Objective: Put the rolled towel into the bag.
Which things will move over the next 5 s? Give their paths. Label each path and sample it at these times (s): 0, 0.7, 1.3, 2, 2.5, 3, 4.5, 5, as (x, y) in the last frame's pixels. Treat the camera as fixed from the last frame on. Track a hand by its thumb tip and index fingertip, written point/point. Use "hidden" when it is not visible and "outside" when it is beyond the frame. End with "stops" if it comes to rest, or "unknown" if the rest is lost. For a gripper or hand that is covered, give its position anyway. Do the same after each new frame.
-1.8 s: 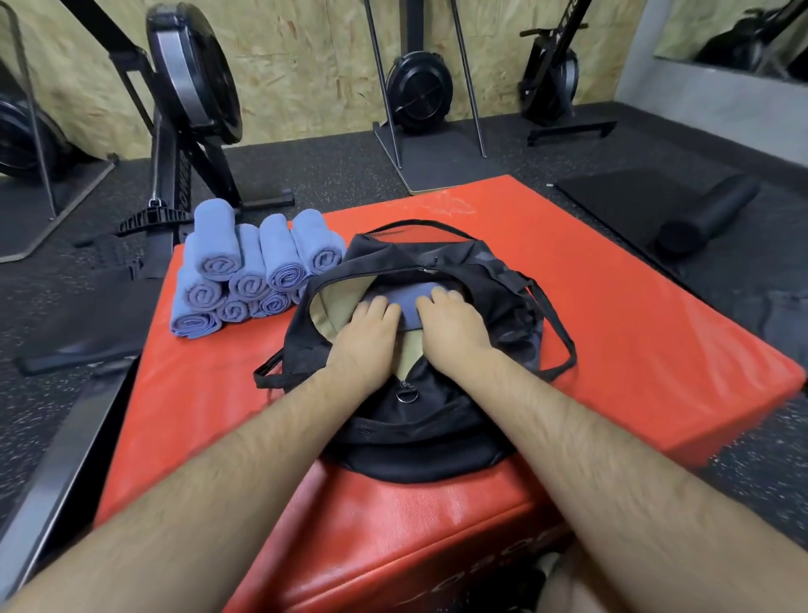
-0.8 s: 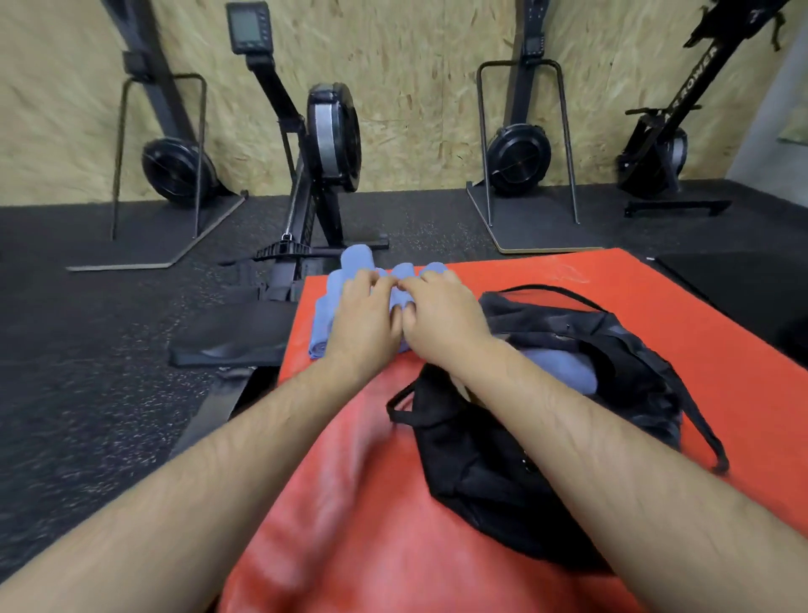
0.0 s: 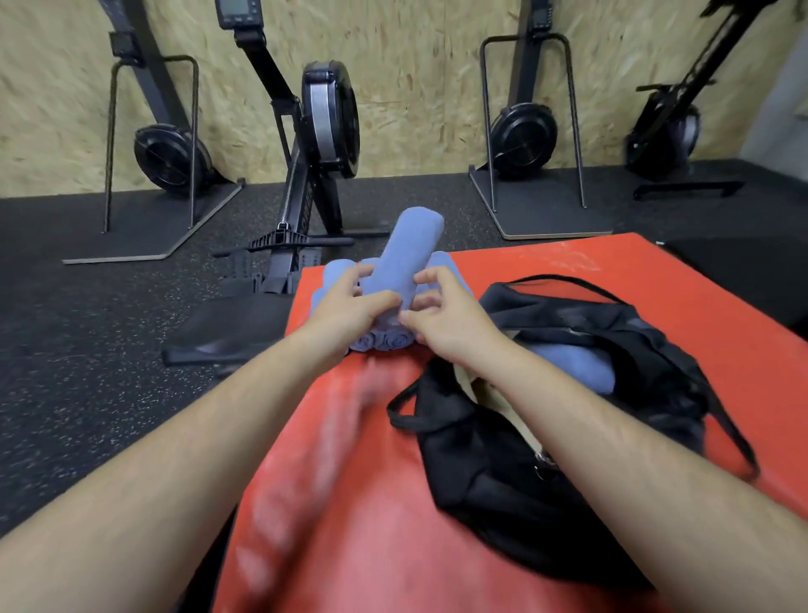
rolled blue towel: (404, 262) (561, 411) (562, 399) (558, 388) (569, 393) stops
rolled blue towel: (337, 276) (337, 276) (337, 276) (337, 276) (337, 276) (336, 291) (565, 432) (565, 428)
left hand: (402, 301)/(388, 276) (524, 429)/(523, 392) (513, 410)/(528, 373) (511, 422)/(525, 383) (451, 361)/(447, 344) (322, 329)/(321, 316) (527, 447)/(518, 404) (520, 452)/(519, 410)
right hand: (400, 317)/(409, 289) (582, 441)/(586, 405) (575, 419)/(587, 389) (566, 412)/(552, 384) (459, 357)/(458, 330) (330, 319)/(335, 307) (590, 460)/(604, 436) (583, 447)/(589, 418)

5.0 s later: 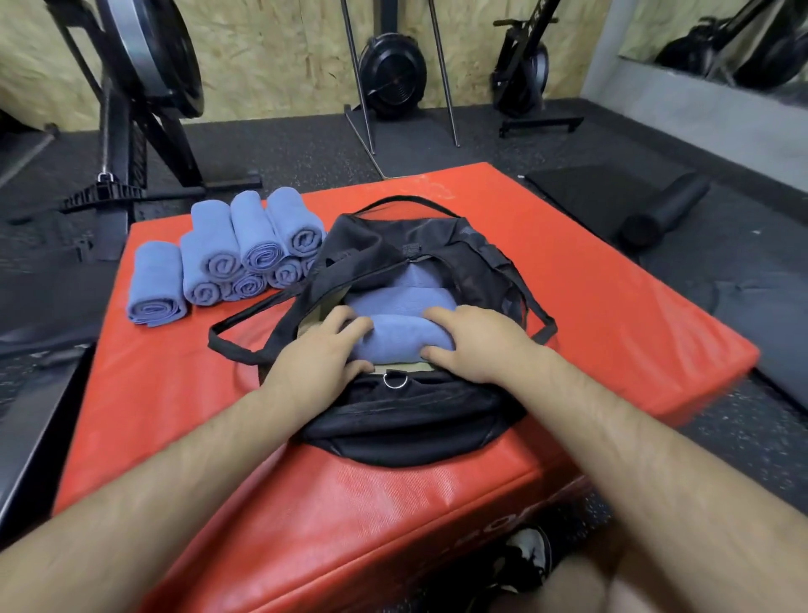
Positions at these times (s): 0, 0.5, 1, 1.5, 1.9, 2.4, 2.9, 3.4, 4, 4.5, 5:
rolled blue towel: (216, 239) (216, 239) (204, 228) (179, 222) (302, 297) (389, 381) (399, 383) (397, 374) (403, 390) (359, 426) (359, 426)
left hand: (370, 369)/(366, 332) (312, 289)/(311, 277) (181, 281)/(186, 273) (196, 233)/(181, 233) (269, 348)/(284, 290) (356, 392)/(360, 352) (368, 392)/(361, 366) (369, 381)/(347, 346) (371, 396)/(351, 376) (354, 345)/(347, 344) (225, 276)/(230, 249)
right hand: (421, 352)/(428, 327) (317, 289)/(326, 268) (189, 257)/(208, 243) (187, 259)/(210, 246) (361, 326)/(330, 241) (434, 404)/(449, 377) (441, 392)/(459, 373) (440, 377)/(462, 361) (435, 395)/(447, 355) (405, 337)/(415, 316) (243, 261)/(245, 246)

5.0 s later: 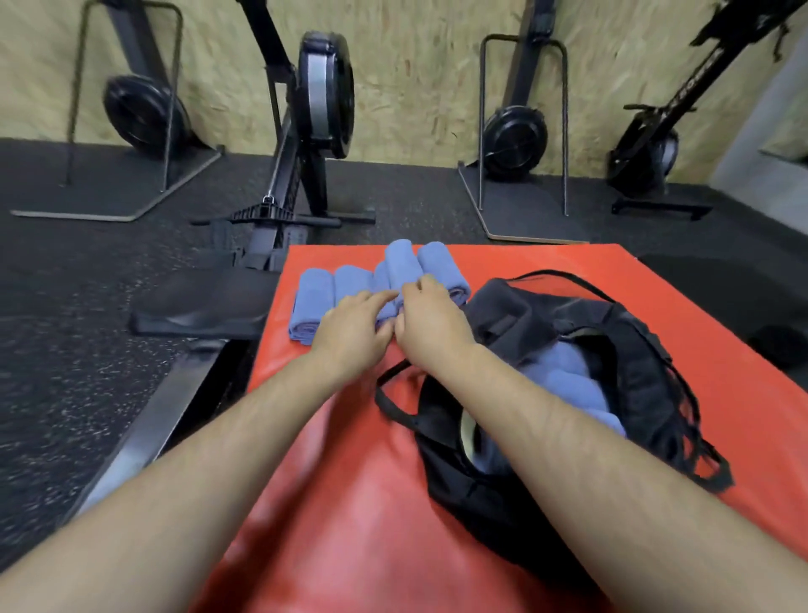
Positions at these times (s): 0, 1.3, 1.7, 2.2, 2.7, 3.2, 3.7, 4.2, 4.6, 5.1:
rolled blue towel: (404, 269) (509, 403) (540, 469) (509, 463) (521, 440) (553, 477) (568, 459) (579, 447) hidden hidden
left hand: (392, 319)/(395, 294) (499, 449)/(510, 397) (549, 516)/(529, 455) (513, 506)/(478, 450) (478, 479)/(480, 477) (504, 454)/(515, 449) (622, 514)/(625, 470) (599, 497)/(593, 511) (602, 511)/(578, 506) (607, 465)/(575, 450)
right hand: (408, 308)/(408, 294) (551, 463)/(562, 416) (601, 537)/(602, 496) (549, 521)/(559, 485) (538, 463)/(537, 427) (556, 501)/(544, 465) (651, 517)/(648, 510) (710, 498)/(701, 502) (659, 520)/(639, 493) (674, 484)/(670, 460)

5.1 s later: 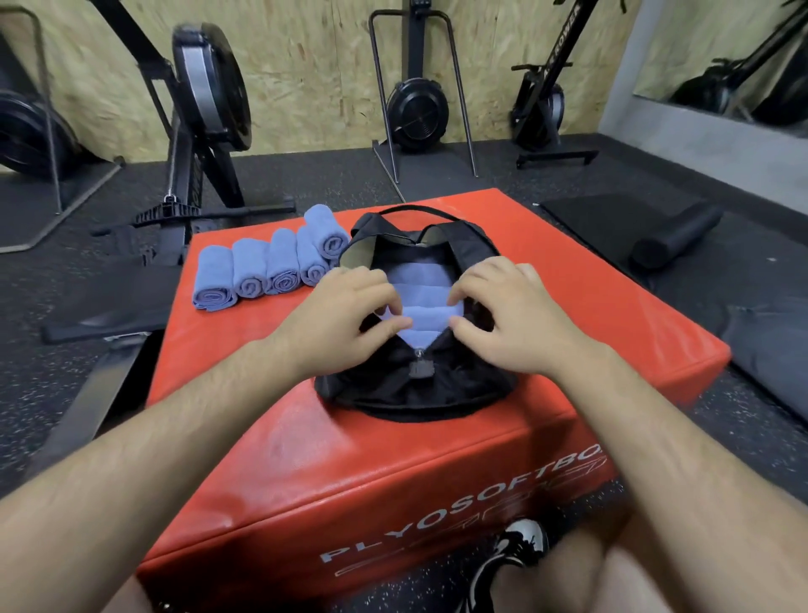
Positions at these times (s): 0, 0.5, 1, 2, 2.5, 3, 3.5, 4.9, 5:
rolled blue towel: (326, 231) (326, 231) (320, 221) (387, 258) (406, 288) (394, 243) (393, 245) (400, 234) (400, 234)
rolled blue towel: (215, 278) (215, 278) (215, 278) (215, 278) (215, 278) (215, 278) (215, 278) (215, 271) (205, 258)
left hand: (407, 317)/(392, 315) (286, 251)/(289, 253) (289, 242)/(291, 239) (376, 275)/(368, 233) (364, 221)/(360, 217) (369, 176)/(372, 181) (358, 209)/(356, 210) (214, 279)/(204, 279) (204, 270)/(192, 268)
right hand: (453, 320)/(455, 308) (296, 255)/(301, 255) (318, 240)/(325, 225) (398, 278)/(391, 241) (430, 295)/(423, 273) (405, 244)/(396, 214) (412, 267)/(407, 237) (224, 275)/(227, 274) (209, 255)/(220, 265)

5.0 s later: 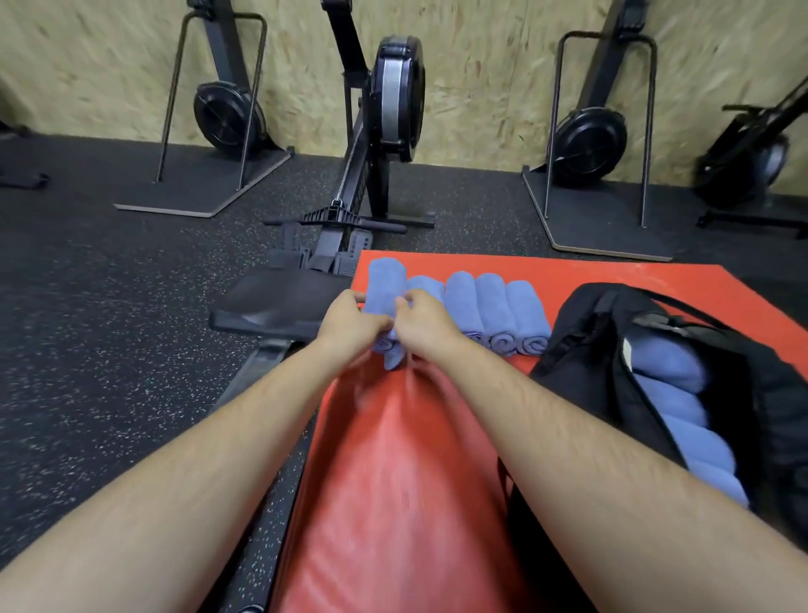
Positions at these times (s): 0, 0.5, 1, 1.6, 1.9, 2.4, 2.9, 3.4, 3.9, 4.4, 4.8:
black duffel bag: (669, 436) (669, 436) (669, 436) (664, 474) (652, 468) (676, 472) stops
rolled blue towel: (384, 298) (532, 252) (727, 357) (630, 377) (633, 378) (656, 380) (682, 382) stops
rolled blue towel: (425, 289) (425, 289) (425, 289) (425, 289) (425, 289) (425, 289) (426, 308) (410, 294) (558, 277) (791, 426) (761, 432)
left hand: (388, 320)/(373, 312) (494, 309)/(496, 232) (691, 390)/(682, 301) (659, 331)/(675, 314) (626, 347)/(646, 333) (579, 314)/(580, 300) (418, 325)/(408, 305) (425, 316)/(414, 329) (522, 321)/(527, 299) (779, 459)/(780, 414) (747, 479)/(755, 421)
right hand: (398, 305)/(403, 315) (549, 311)/(545, 239) outside/(781, 350) (677, 418)/(664, 371) (670, 413)/(670, 371) (624, 318)/(620, 300) (447, 329)/(441, 311) (424, 308)/(428, 311) (602, 347)/(636, 292) outside outside

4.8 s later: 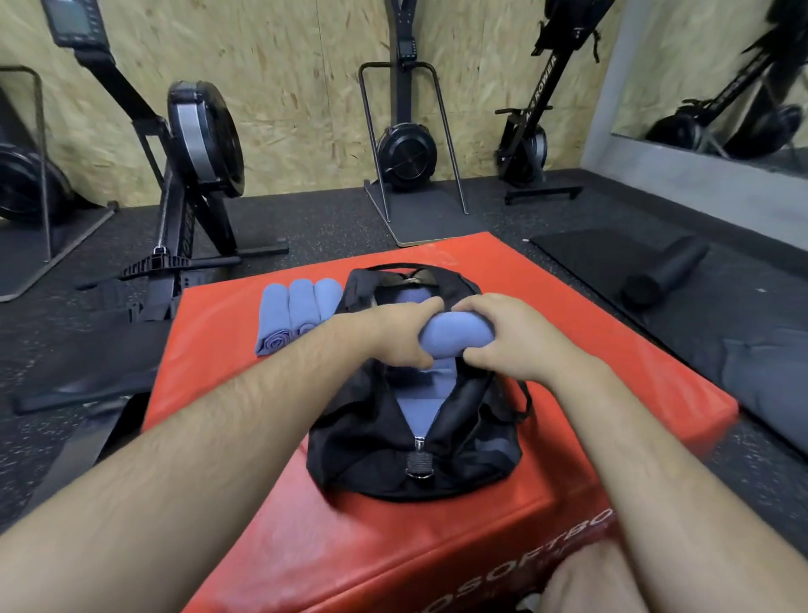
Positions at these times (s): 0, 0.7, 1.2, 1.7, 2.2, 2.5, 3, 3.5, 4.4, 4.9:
rolled blue towel: (454, 334) (415, 354) (409, 347) (421, 345) stops
rolled blue towel: (274, 317) (274, 317) (274, 317) (274, 317) (268, 301) (265, 307) (238, 289) (422, 345) (415, 377) (412, 377)
left hand: (430, 363)/(431, 326) (408, 367)/(390, 335) (401, 357)/(395, 312) (318, 312)/(320, 292) (267, 321)/(268, 308) (266, 333)/(266, 323) (219, 329)/(216, 299) (371, 365)/(382, 324) (378, 395)/(374, 359) (400, 365)/(396, 330)
right hand: (471, 355)/(454, 317) (427, 374)/(429, 334) (415, 355)/(417, 314) (339, 322)/(338, 293) (275, 327)/(274, 318) (265, 328)/(273, 329) (266, 324)/(237, 306) (439, 379)/(450, 336) (444, 397)/(453, 363) (420, 372)/(420, 332)

